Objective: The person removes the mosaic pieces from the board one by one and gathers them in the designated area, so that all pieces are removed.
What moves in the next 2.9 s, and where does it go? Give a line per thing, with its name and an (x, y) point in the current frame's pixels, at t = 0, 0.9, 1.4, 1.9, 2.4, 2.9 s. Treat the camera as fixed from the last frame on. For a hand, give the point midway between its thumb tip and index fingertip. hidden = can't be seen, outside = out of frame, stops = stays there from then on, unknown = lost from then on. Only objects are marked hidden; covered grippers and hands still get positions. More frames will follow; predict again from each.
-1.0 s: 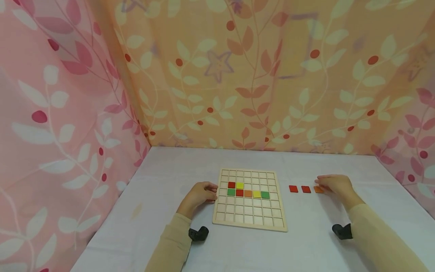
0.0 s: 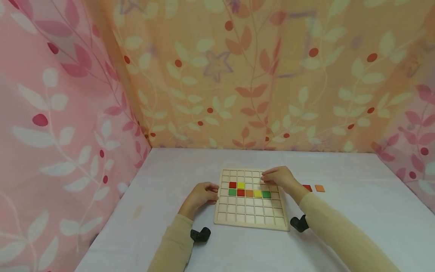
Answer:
right hand: (261, 176) (243, 185) (243, 185) (242, 183) (242, 182) (246, 181)

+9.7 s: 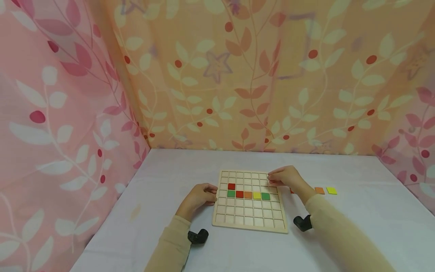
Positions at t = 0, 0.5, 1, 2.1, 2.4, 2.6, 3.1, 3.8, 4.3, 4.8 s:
right hand: (268, 176) (252, 180) (242, 182) (233, 185) (233, 185) (233, 186) (233, 185) (232, 184) (231, 183) (238, 180)

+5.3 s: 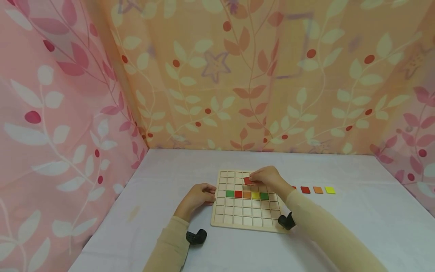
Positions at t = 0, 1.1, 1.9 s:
red square tile: (248, 181) (277, 181) (297, 182)
right hand: (249, 178) (278, 178) (300, 180)

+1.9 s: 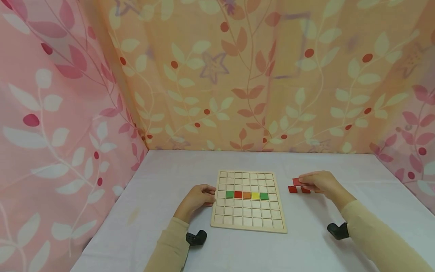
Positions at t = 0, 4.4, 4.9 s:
red square tile: (297, 182) hidden (342, 189)

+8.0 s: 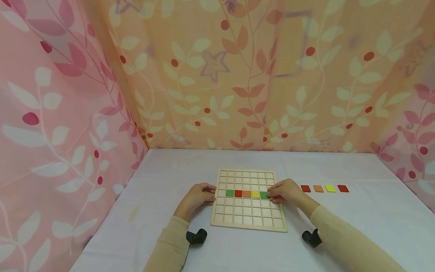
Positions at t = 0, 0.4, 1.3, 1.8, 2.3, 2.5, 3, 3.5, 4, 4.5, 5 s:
green square tile: (264, 195) (264, 195) (264, 194) (264, 194) (275, 193) (279, 195) (290, 198) (296, 200) stops
right hand: (267, 194) (267, 195) (266, 193) (266, 193) (277, 193) (282, 193) (293, 197) (298, 198) stops

